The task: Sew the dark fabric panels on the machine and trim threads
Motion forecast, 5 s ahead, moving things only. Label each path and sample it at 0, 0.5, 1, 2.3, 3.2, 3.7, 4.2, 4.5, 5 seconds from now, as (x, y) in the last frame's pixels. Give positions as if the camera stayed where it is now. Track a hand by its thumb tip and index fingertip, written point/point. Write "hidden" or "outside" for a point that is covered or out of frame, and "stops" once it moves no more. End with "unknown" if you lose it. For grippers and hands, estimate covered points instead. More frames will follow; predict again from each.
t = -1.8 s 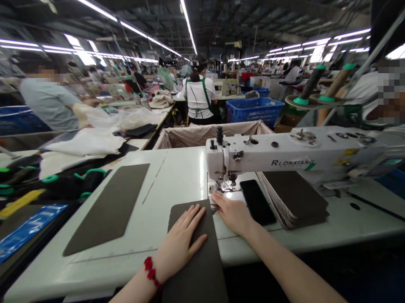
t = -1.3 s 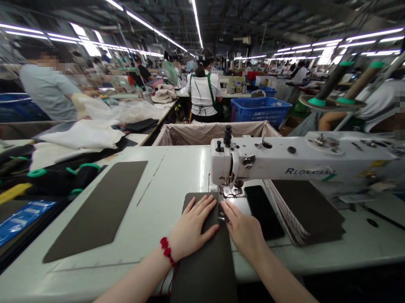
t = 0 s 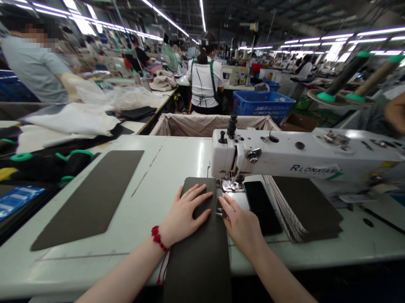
dark olive fabric panel: (199, 234) (200, 214) (199, 194) (201, 161) (202, 162) (186, 206) (174, 252) (194, 266) (192, 266)
small thread snips: (220, 212) (220, 212) (221, 213) (221, 213) (222, 212) (224, 219) (251, 258) (275, 291) (273, 284)
left hand: (208, 210)/(213, 194) (208, 209)/(213, 195) (207, 209)/(213, 196) (208, 205)/(211, 186) (209, 206)/(212, 188) (189, 218)/(190, 201) (158, 247)/(159, 248) (218, 270)/(228, 248) (252, 267)/(250, 271)
right hand: (227, 214)/(220, 198) (228, 215)/(221, 198) (226, 214)/(221, 198) (229, 216)/(220, 197) (227, 214)/(223, 198) (231, 224)/(225, 210) (275, 292)/(269, 298) (279, 301)/outside (272, 292)/(272, 296)

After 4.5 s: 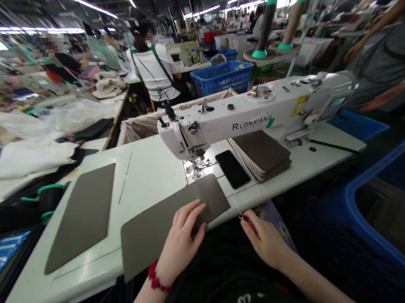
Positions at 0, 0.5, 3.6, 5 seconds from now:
dark olive fabric panel: (171, 223) (171, 226) (72, 216) (72, 216)
dark olive fabric panel: (261, 150) (261, 150) (190, 227) (190, 217)
small thread snips: (243, 218) (245, 215) hidden (203, 197)
left hand: (201, 223)/(205, 206) (226, 211)/(226, 214) (194, 229)/(195, 202) (187, 200)/(189, 181)
right hand: (245, 222)/(243, 226) (244, 220)/(246, 222) (179, 284)/(179, 280) (205, 195)/(196, 186)

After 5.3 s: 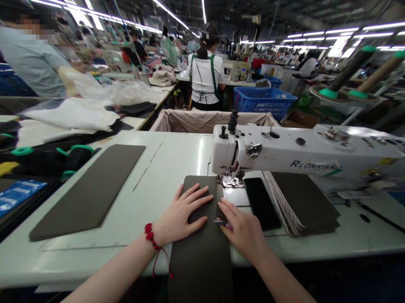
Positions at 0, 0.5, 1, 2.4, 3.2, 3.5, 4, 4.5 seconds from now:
dark olive fabric panel: (201, 234) (200, 212) (199, 193) (200, 159) (201, 154) (186, 190) (188, 237) (189, 243)
small thread snips: (223, 222) (223, 223) (223, 223) (223, 222) (223, 220) (230, 239) (270, 263) (268, 265)
right hand: (223, 221)/(219, 204) (223, 221)/(219, 204) (225, 223)/(219, 205) (226, 223)/(219, 204) (227, 223)/(220, 205) (236, 245)/(227, 225) (268, 271)/(268, 274) (267, 275)/(269, 277)

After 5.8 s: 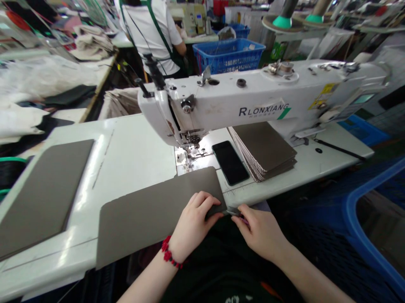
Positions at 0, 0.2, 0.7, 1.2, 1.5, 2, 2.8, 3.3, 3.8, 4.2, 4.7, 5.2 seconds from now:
right hand: (237, 218)/(241, 221) (237, 218)/(240, 221) (236, 217)/(239, 220) (233, 216)/(238, 221) (234, 217)/(238, 221) (235, 216)/(239, 219) (233, 215)/(236, 222) (235, 216)/(239, 220) (234, 215)/(237, 220) (234, 215)/(237, 220) (226, 213)/(230, 216) (231, 212)/(234, 214)

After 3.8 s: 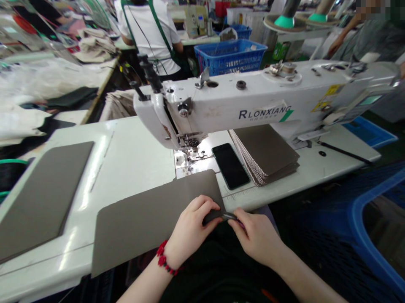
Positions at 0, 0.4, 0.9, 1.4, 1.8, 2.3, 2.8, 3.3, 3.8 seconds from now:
small thread snips: (230, 217) (230, 217) (237, 215) (237, 216) (233, 217) (231, 216) (235, 214) (234, 211) (234, 209)
left hand: (218, 218)/(220, 212) (218, 219)/(219, 212) (215, 218)/(219, 214) (214, 219)/(218, 217) stops
right hand: (234, 222)/(238, 226) (234, 222)/(237, 226) (226, 219)/(230, 222) (231, 218)/(235, 220) (235, 221)/(239, 225) (231, 219)/(236, 225) (224, 215)/(230, 220) stops

